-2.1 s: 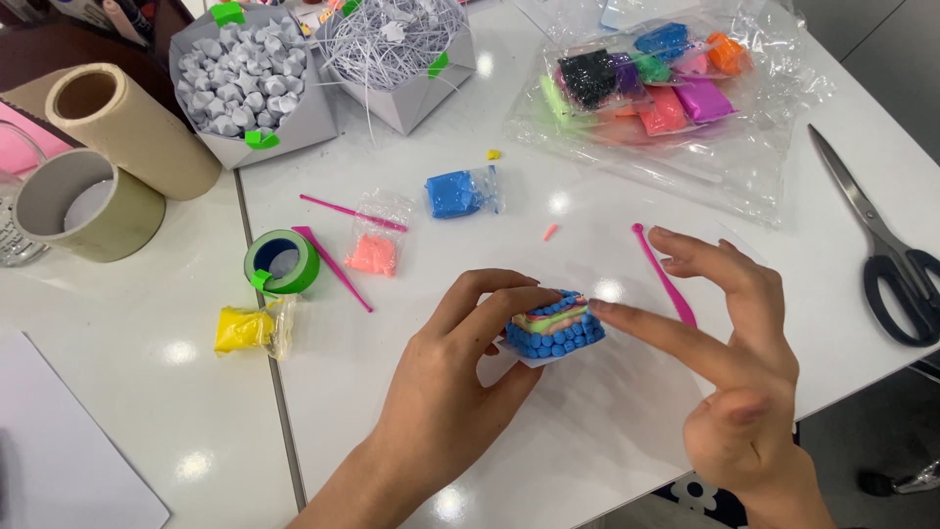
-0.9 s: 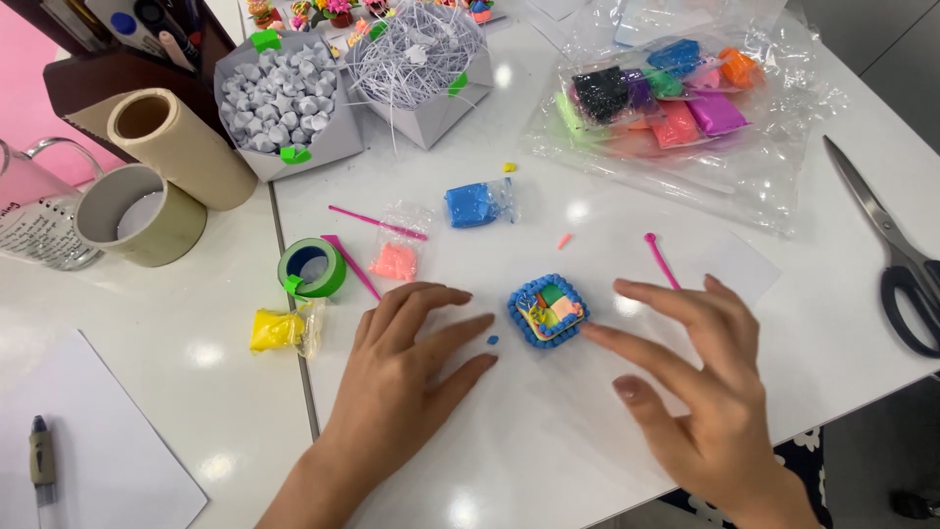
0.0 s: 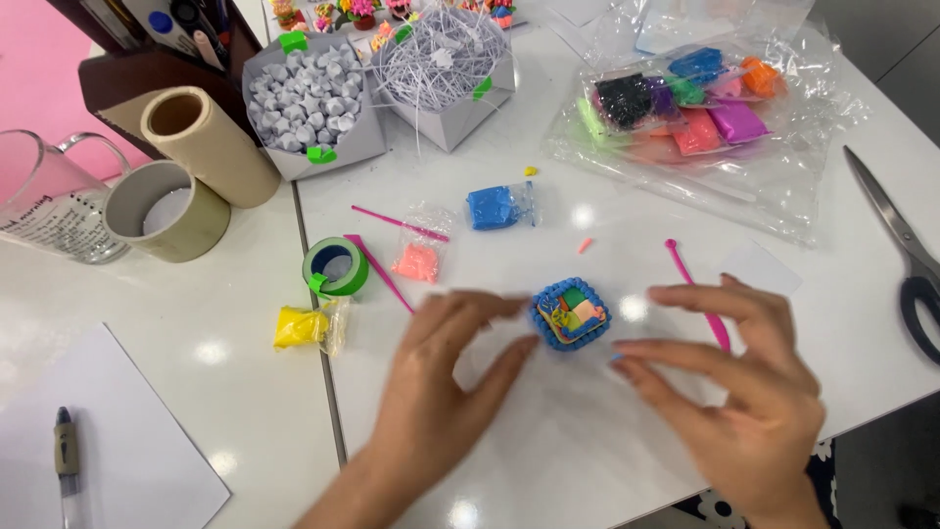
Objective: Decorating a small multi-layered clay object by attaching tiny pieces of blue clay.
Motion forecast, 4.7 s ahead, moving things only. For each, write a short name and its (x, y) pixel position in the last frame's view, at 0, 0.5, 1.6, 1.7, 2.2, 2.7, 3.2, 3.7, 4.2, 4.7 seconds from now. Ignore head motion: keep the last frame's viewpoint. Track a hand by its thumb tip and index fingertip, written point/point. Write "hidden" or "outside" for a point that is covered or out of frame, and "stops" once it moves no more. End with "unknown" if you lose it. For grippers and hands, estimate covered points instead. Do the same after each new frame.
small bag of blue clay: (498, 207) (505, 210) (633, 389) (618, 379) (617, 349) (627, 354) (614, 332) (508, 229) (517, 232) (517, 232)
tiny blue clay scrap: (615, 357) (635, 296) hidden hidden hidden hidden hidden (832, 264) (771, 317) hidden
small blue clay piece: hidden hidden hidden hidden hidden hidden (673, 317) (700, 310) (636, 361) (652, 378)
left hand: (530, 342)/(526, 305) (533, 232)/(525, 174) (677, 420)/(691, 321) (680, 446)/(667, 309) (624, 373)/(618, 323) (638, 388)/(625, 335) (612, 359)/(605, 311) (497, 239)/(481, 198) (634, 359)/(648, 328) (648, 370)/(655, 355)
right hand: (615, 362)/(628, 345) (674, 308)/(637, 289) (652, 402)/(644, 380) (665, 391)/(656, 357) (664, 397)/(665, 349) (664, 396)/(662, 360) (680, 346)/(677, 331) (841, 244)/(688, 308) (774, 294)/(619, 365) (658, 362)/(626, 385)

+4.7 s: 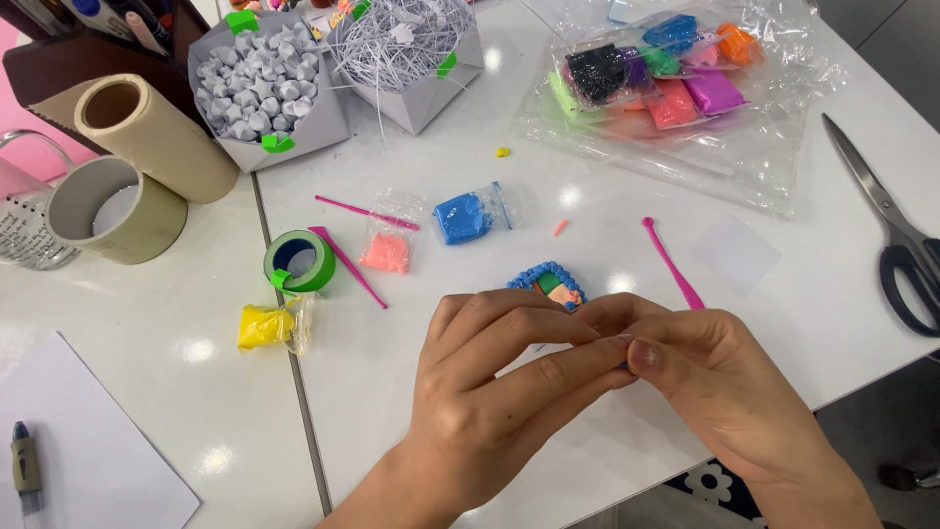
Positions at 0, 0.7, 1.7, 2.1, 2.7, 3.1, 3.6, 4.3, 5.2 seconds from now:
small blue clay piece: (623, 363) (620, 348) (637, 332) (647, 285) (624, 269) hidden hidden hidden hidden
left hand: (617, 355)/(622, 341) (601, 339)/(604, 338) (578, 320)/(571, 317) (510, 273)/(531, 260) (511, 307)/(506, 305) (508, 301)/(524, 292) (448, 268)/(449, 308) (456, 280)/(455, 277) (558, 338)/(538, 247)
right hand: (629, 346)/(598, 371) (632, 341)/(605, 343) (658, 322)/(622, 342) (715, 290)/(646, 277) (651, 332)/(626, 266) (659, 340)/(633, 279) (653, 334)/(629, 275) (694, 395)/(656, 318) (706, 399)/(656, 324)

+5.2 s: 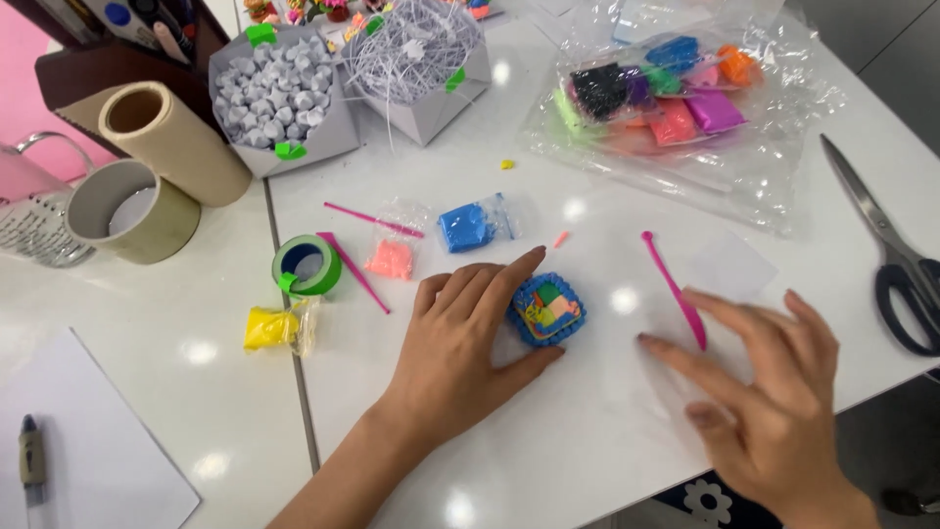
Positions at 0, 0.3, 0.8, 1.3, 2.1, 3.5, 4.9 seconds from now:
layered clay cake with blue beads: (546, 310) (548, 284) (544, 336) (551, 356) (546, 356) (561, 346) (561, 346)
small bag of blue clay: (472, 225) (472, 225) (472, 225) (472, 225) (472, 225) (479, 231) (566, 339)
small blue clay piece: hidden (672, 325) (639, 337) (596, 353) hidden hidden hidden
left hand: (555, 347)/(537, 257) (515, 313)/(525, 247) (531, 365)/(549, 305) (534, 376)/(553, 327) (540, 375)/(551, 333) (518, 241)/(494, 185) (590, 371)/(575, 297)
right hand: (697, 410)/(651, 336) (811, 378)/(683, 323) (714, 370)/(652, 324) (818, 440)/(610, 349) (718, 496)/(586, 347) (858, 393)/(682, 294) (608, 338)/(586, 322)

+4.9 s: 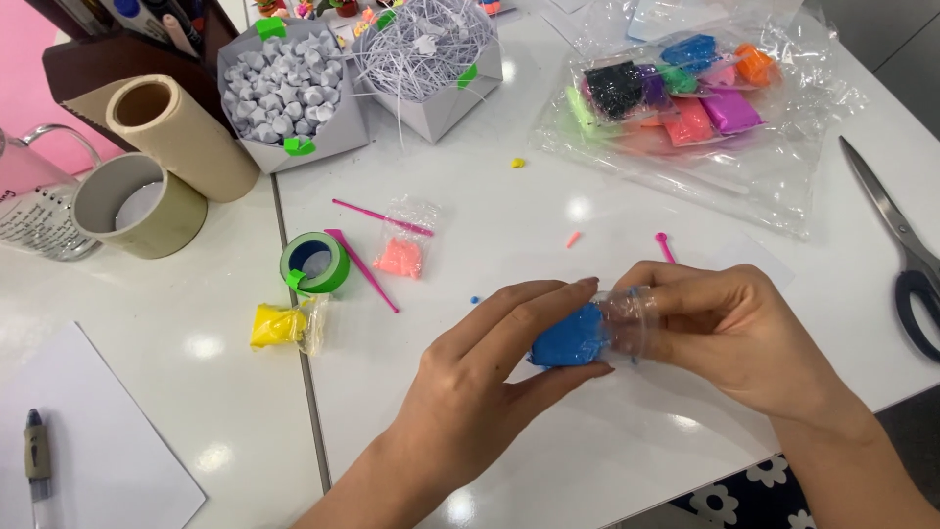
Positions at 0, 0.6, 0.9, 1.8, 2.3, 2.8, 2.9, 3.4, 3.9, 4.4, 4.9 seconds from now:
small bag of blue clay: (579, 335) (588, 314) (585, 312) (578, 297) (575, 295) (577, 304) (575, 302) (568, 303) (488, 207) (503, 213) (503, 213)
blue clay lump: hidden hidden hidden hidden hidden hidden hidden hidden (662, 224) (659, 340) (627, 334)
left hand: (603, 368)/(590, 293) (597, 352)/(582, 270) (580, 329)/(577, 279) (559, 327)/(572, 279) (565, 322)/(566, 269) (559, 324)/(565, 270) (558, 323)/(566, 267) (555, 319)/(562, 273) (476, 220)/(481, 184) (709, 420)/(675, 289) (598, 322)/(608, 318)
right hand: (620, 336)/(597, 319) (633, 329)/(603, 303) (620, 337)/(597, 310) (595, 315)/(586, 283) (626, 313)/(622, 266) (604, 320)/(600, 304) (601, 318)/(592, 298) (590, 319)/(599, 313) (695, 252)/(647, 227) (828, 271)/(658, 325) (823, 275)/(665, 361)

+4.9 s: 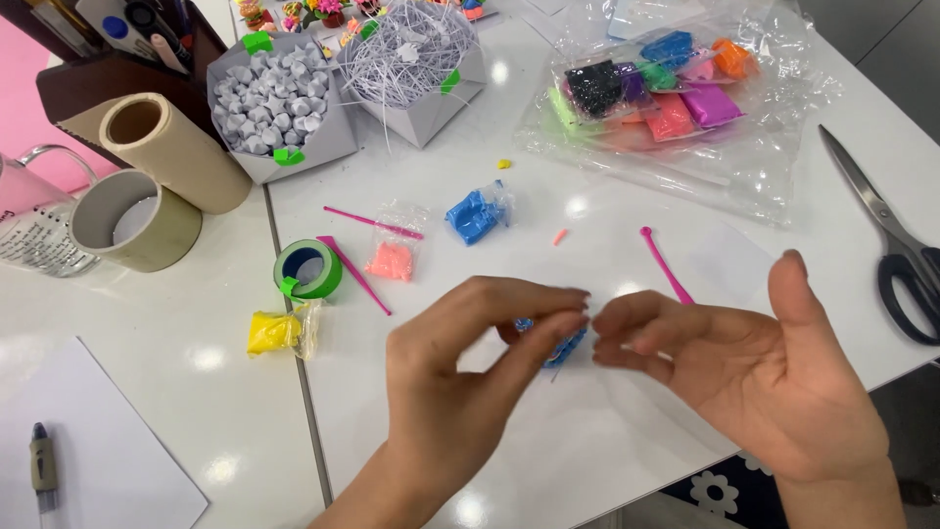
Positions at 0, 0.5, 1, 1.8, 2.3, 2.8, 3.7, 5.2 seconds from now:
blue clay lump: (603, 328) (576, 325) (575, 309) (580, 312) (584, 314) (585, 316) (607, 336) (585, 326)
left hand: (571, 317)/(579, 313) (557, 316)/(585, 305) (580, 342)/(581, 282) (599, 348)/(592, 296) (595, 346)/(596, 295) (594, 345)/(598, 300) (614, 365)/(621, 317) (599, 352)/(594, 306)
right hand: (788, 262)/(638, 353) (726, 269)/(588, 340) (757, 332)/(587, 316) (762, 276)/(616, 329) (660, 367)/(651, 381) (687, 397)/(693, 409) (645, 354)/(658, 364) (632, 330)/(613, 336)

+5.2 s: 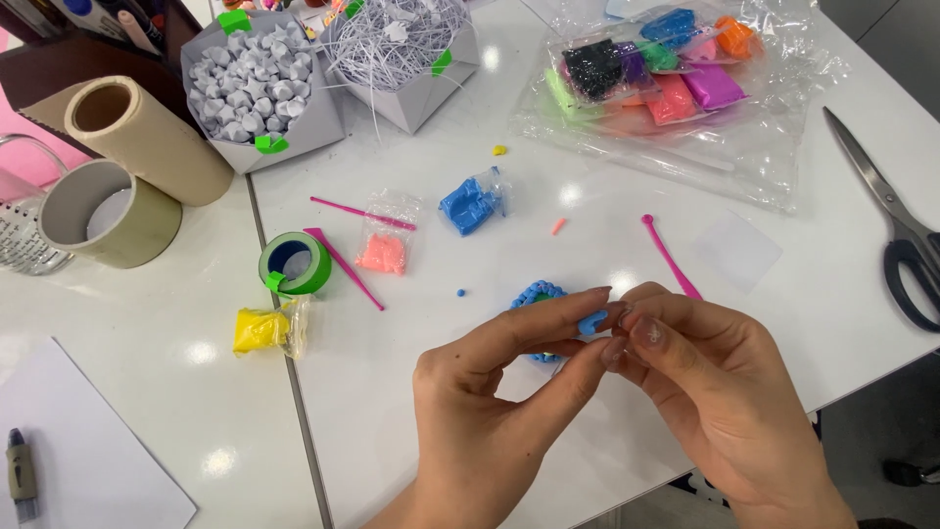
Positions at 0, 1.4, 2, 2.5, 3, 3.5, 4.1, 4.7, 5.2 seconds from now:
blue clay lump: (592, 322) (574, 293) (608, 299) (609, 298) (601, 295) (621, 320) (626, 342) (639, 358) (664, 299)
left hand: (607, 350)/(602, 301) (607, 331)/(588, 277) (625, 359)/(610, 281) (627, 362)/(605, 277) (616, 346)/(605, 277) (601, 324)/(620, 310) (620, 348)/(632, 336) (624, 364)/(631, 360) (436, 269)/(455, 256)
right hand: (638, 324)/(618, 330) (688, 376)/(678, 286) (675, 424)/(740, 263) (715, 465)/(754, 272) (635, 478)/(677, 300) (617, 326)/(624, 283) (637, 332)/(635, 317) (648, 362)/(644, 346) (774, 258)/(648, 299)

